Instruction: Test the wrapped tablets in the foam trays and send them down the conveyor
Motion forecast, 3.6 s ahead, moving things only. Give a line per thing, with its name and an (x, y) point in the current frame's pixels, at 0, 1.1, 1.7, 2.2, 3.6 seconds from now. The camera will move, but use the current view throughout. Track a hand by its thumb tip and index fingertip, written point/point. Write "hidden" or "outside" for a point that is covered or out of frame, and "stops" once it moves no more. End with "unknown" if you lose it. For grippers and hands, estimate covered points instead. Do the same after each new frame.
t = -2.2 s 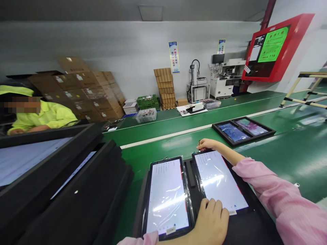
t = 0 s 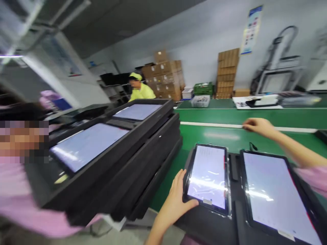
left hand: (192, 199)/(184, 171) (195, 206)/(191, 169) (193, 180)/(191, 161) (185, 173)/(192, 165) (195, 175)/(196, 159)

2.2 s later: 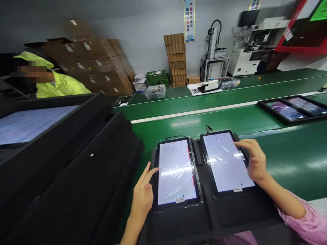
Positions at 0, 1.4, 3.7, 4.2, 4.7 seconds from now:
left hand: (148, 186)/(157, 169) (161, 181)/(161, 161) (164, 182)/(157, 161) (162, 180)/(157, 159) (169, 185)/(166, 162)

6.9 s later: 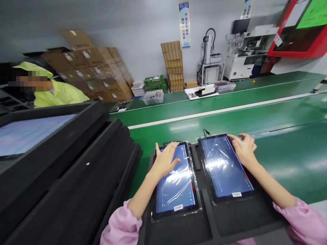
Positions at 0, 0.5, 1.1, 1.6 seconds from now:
left hand: (182, 159)/(179, 143) (181, 157)/(181, 145) (157, 169)/(162, 147) (155, 180)/(156, 158)
right hand: (234, 140)/(227, 136) (235, 141)/(228, 136) (235, 142)/(229, 137) (233, 150)/(224, 142)

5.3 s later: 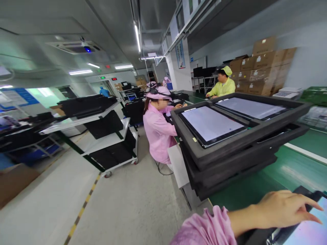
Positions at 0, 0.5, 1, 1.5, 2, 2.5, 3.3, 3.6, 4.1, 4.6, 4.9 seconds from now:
left hand: (314, 217)/(326, 207) (313, 217)/(312, 206) (314, 209)/(318, 204) outside outside/(313, 201) outside/(321, 213) (321, 214)/(315, 204) outside/(323, 205) (312, 213)/(311, 195) (310, 211)/(308, 194) (304, 195)/(304, 186)

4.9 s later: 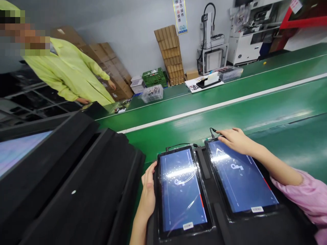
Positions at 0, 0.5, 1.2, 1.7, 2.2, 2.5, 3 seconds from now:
short black cable: (213, 130) (213, 130) (213, 130) (213, 130) (214, 131) (213, 131) (211, 122)
left hand: (146, 185)/(154, 163) (152, 197)/(156, 170) (154, 186)/(157, 170) (154, 183)/(158, 169) (192, 156)/(192, 145) (211, 144)/(209, 142) (188, 152)/(184, 140)
right hand: (218, 136)/(214, 133) (247, 164)/(235, 157) (263, 157)/(246, 155) (251, 154)/(239, 152) (211, 129)/(212, 132) (207, 133)/(214, 135) (200, 115)/(200, 118)

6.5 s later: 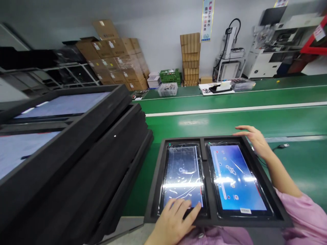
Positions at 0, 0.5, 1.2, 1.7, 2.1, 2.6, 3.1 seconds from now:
black foam tray with two wrapped tablets: (208, 178) (201, 139) (202, 123) stops
left hand: (197, 221)/(198, 206) (196, 155)/(195, 142) (198, 149)/(197, 143) (199, 148)/(197, 143) (175, 149)/(174, 145) (163, 171)/(165, 162) (164, 184)/(174, 178)
right hand: (248, 134)/(233, 137) (314, 146)/(283, 143) (237, 153)/(240, 148) (237, 153)/(241, 151) (240, 149)/(241, 148) (245, 157)/(241, 151) (244, 182)/(236, 179)

